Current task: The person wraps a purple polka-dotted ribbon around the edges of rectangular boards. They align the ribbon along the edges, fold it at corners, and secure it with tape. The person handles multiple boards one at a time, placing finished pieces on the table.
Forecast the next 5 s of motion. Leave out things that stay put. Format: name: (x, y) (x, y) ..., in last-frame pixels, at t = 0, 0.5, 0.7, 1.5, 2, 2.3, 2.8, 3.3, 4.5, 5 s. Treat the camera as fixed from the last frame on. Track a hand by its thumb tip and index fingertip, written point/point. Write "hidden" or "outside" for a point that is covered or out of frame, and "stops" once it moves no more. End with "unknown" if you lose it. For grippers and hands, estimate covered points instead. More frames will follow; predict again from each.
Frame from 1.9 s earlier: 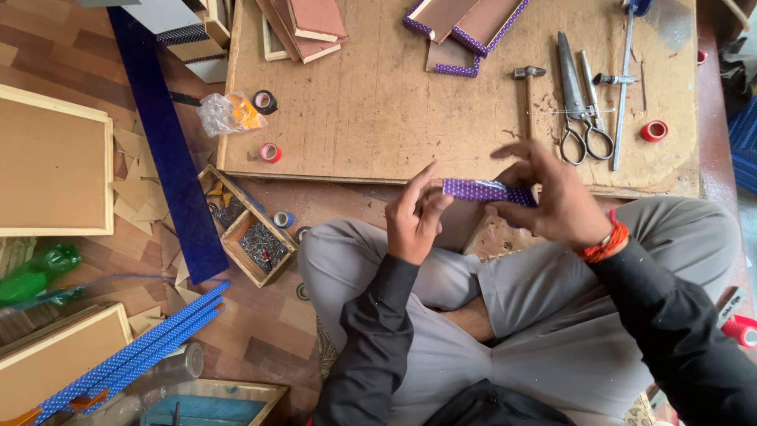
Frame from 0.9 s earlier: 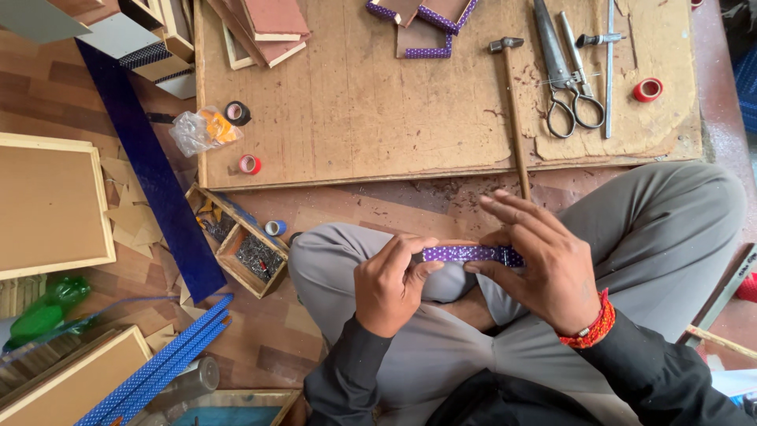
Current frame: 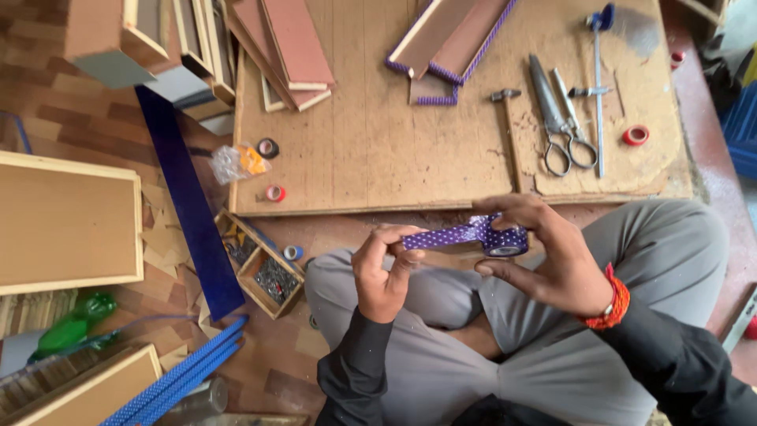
rectangular board with wooden rim: (450, 240) (525, 225) (523, 224) (507, 214) (508, 215) (502, 215) (500, 220) (498, 219) (511, 212) (510, 211)
purple polka-dot tape roll: (505, 237) (447, 186) (432, 183) (645, 243) (664, 253) (653, 256) (617, 266) (612, 262) (613, 261) (619, 254)
left hand: (426, 247)/(413, 224) (409, 191)/(416, 174) (413, 195)/(406, 170) (419, 186)/(415, 162) (417, 185)/(410, 160) (420, 184)/(412, 159) (409, 165)/(411, 165) (409, 165)/(408, 166) (457, 179)/(400, 146) (431, 161)/(418, 151)
right hand: (479, 272)/(491, 211) (444, 212)/(435, 171) (429, 202)/(418, 166) (624, 259)/(639, 222) (651, 274)/(654, 242) (644, 277)/(637, 246) (611, 281)/(613, 252) (581, 258)/(612, 244) (587, 259)/(607, 246) (584, 262)/(621, 239)

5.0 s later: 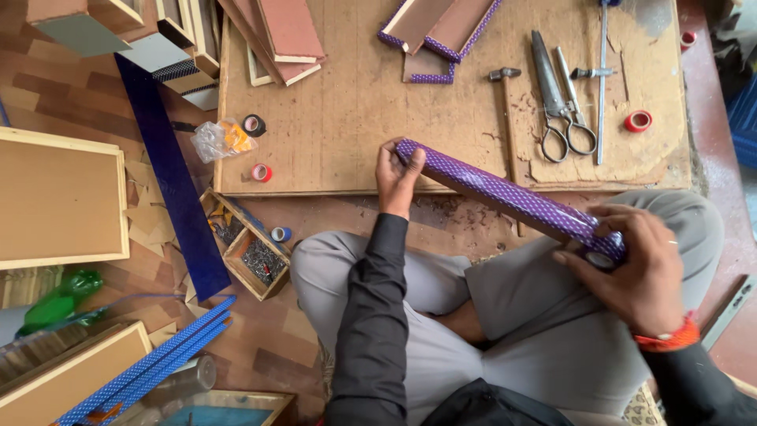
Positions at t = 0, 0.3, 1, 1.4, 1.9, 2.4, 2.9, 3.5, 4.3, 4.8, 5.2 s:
rectangular board with wooden rim: (497, 201) (489, 191) (491, 187) (464, 189) (492, 202) (474, 213) (475, 217) (491, 223) (484, 215) (489, 222) (473, 219)
purple polka-dot tape roll: (604, 251) (604, 250) (616, 243) (611, 248) (606, 254) (608, 274) (594, 292) (593, 276) (599, 289) (598, 265) (598, 248)
left hand: (418, 146)/(406, 135) (402, 142)/(402, 132) (397, 142)/(405, 135) (387, 142)/(403, 137) (398, 146)/(404, 148) (387, 160)/(379, 142) (351, 175)/(385, 132) (350, 189)/(369, 125) (391, 163)/(360, 131) (395, 172)/(382, 143) (540, 261)/(540, 235)
right hand: (569, 257)/(607, 236) (563, 218)/(577, 189) (497, 190)/(475, 139) (396, 156)/(396, 110) (423, 189)/(410, 151) (524, 250)/(505, 210) (523, 268)/(502, 224) (422, 213)/(389, 171) (491, 252)/(471, 209) (576, 278)/(573, 253) (578, 261)/(604, 219)

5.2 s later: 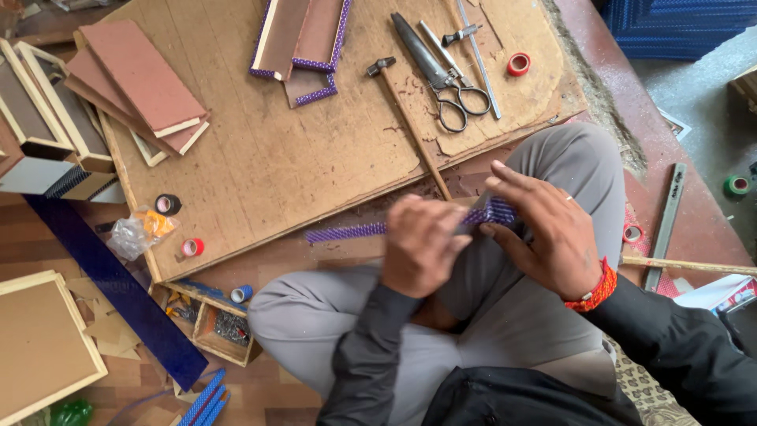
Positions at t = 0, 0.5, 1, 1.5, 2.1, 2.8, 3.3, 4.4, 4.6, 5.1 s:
rectangular board with wooden rim: (384, 225) (407, 235) (386, 245) (371, 252) (363, 258) (366, 268) (353, 271) (344, 254) (344, 253) (343, 261)
purple polka-dot tape roll: (499, 212) (447, 209) (436, 244) (414, 251) (388, 252) (407, 285) (396, 286) (387, 277) (385, 280) (386, 287)
left hand: (461, 239)/(453, 215) (422, 220)/(407, 197) (349, 238)/(343, 239) (337, 249)/(326, 241) (402, 274)/(307, 225) (359, 276)/(310, 232) (334, 269)/(302, 228) (377, 263)/(331, 211) (373, 269)/(329, 208) (399, 301)/(346, 244)
right hand: (489, 230)/(494, 184) (452, 229)/(459, 190) (441, 261)/(429, 233) (418, 272)/(411, 238) (406, 270)/(397, 230) (425, 303)/(387, 269) (417, 309)/(374, 277) (412, 290)/(378, 254) (411, 293)/(374, 257) (413, 323)/(383, 257)

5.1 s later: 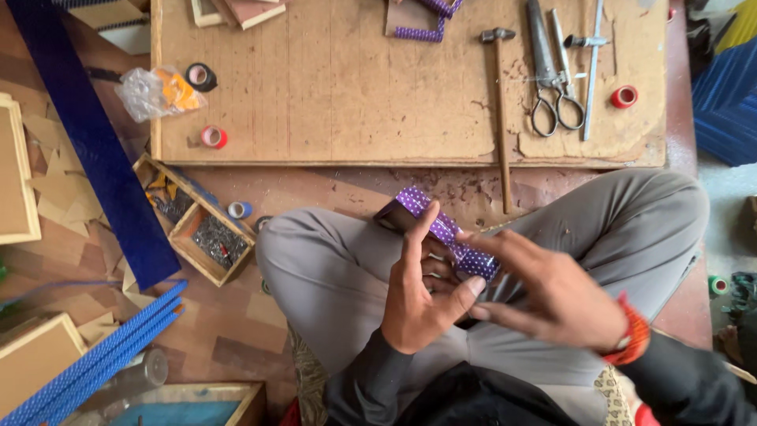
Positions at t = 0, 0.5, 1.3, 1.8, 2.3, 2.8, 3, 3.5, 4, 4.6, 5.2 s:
rectangular board with wooden rim: (423, 222) (426, 226) (420, 227) (414, 223) (420, 205) (440, 225) (443, 236) (447, 246) (444, 248) (443, 249) (491, 121)
purple polka-dot tape roll: (477, 267) (491, 274) (482, 270) (472, 272) (311, 154) (326, 131) (326, 131) (326, 131) (326, 131) (326, 131) (314, 135)
thin metal blade: (554, 78) hidden hidden (506, 120) (502, 95) stops
left hand: (473, 285)/(431, 206) (483, 290)/(417, 200) (481, 290)/(412, 200) (474, 297)/(414, 200) (321, 154)/(256, 80) (411, 239)/(423, 217) (440, 257)/(458, 238) (452, 290)/(433, 268) (452, 313)/(406, 265) (451, 309)/(387, 228) (340, 159)/(295, 117)
right hand: (478, 312)/(466, 235) (515, 92)/(508, 80) (488, 248)/(463, 240) (473, 196)/(458, 152) (447, 222)/(468, 167) (467, 240)/(472, 216) (472, 262)/(467, 243) (473, 292)/(475, 265) (477, 304)/(453, 282) (468, 310)/(419, 281) (590, 74)/(584, 58)

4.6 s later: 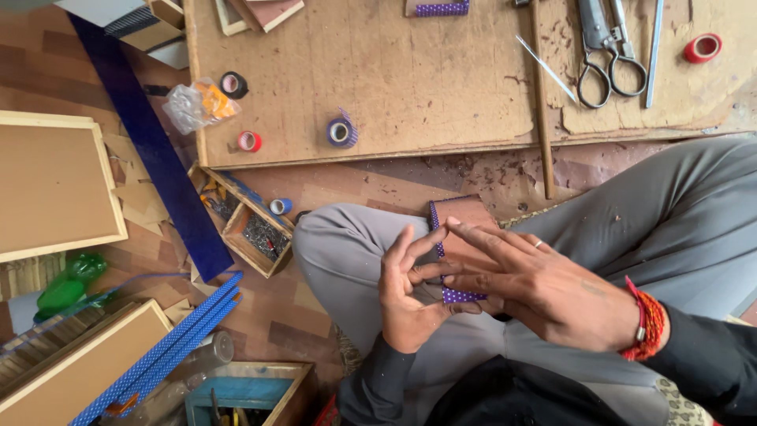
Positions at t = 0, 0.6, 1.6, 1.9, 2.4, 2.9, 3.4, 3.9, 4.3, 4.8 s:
rectangular board with wooden rim: (467, 246) (526, 98) outside stops
rectangular board with wooden rim: outside outside outside outside (397, 158) (440, 231) (436, 237) (427, 242) (423, 238) (418, 237)
purple polka-dot tape roll: (342, 133) (337, 131) (313, 140) (308, 138) (337, 179) (437, 268) (431, 265) (498, 281) (492, 276) (489, 272)
left hand: (478, 308)/(407, 225) (365, 153)/(318, 115) (310, 130)/(307, 137) (302, 134)/(303, 137) (313, 176)/(315, 178) (413, 243)/(404, 249) (413, 232)/(408, 235) (424, 220)/(411, 227) (422, 218)/(407, 219) (421, 216)/(406, 219)
right hand: (491, 312)/(436, 284) (641, 34)/(635, 14) (250, 7)/outside outside (420, 103)/(419, 88) (457, 249)/(446, 208) (431, 279)/(443, 272) (483, 288)/(487, 260) (478, 283)/(480, 255) (475, 279)/(477, 254)

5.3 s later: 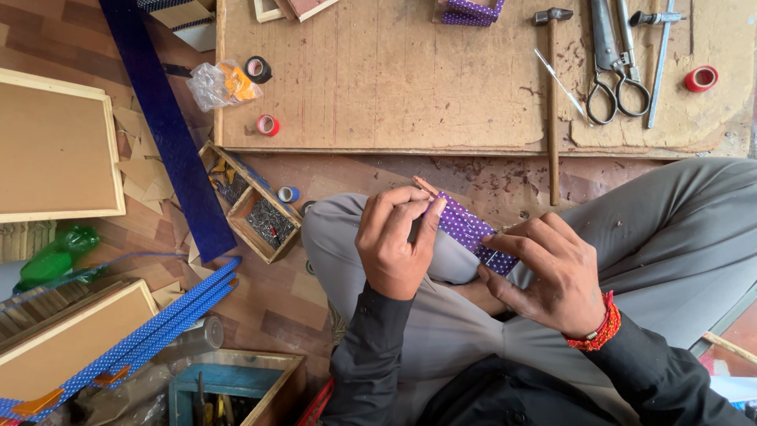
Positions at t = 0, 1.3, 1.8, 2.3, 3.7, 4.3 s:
rectangular board with wooden rim: (444, 206) (449, 206) (471, 181) (468, 171) (455, 209) (538, 187)
purple polka-dot tape roll: (500, 256) (497, 238) (517, 207) (515, 199) (506, 223) (501, 165)
left hand: (440, 200)/(426, 201) (487, 213)/(399, 155) (463, 176)/(446, 140) (491, 196)/(426, 137) (438, 220)/(437, 194) (426, 164)/(412, 135)
right hand: (486, 265)/(491, 240) (489, 253)/(495, 227) (507, 218)/(519, 191) (507, 211)/(517, 183) (471, 217)/(504, 205) (502, 188)/(491, 140)

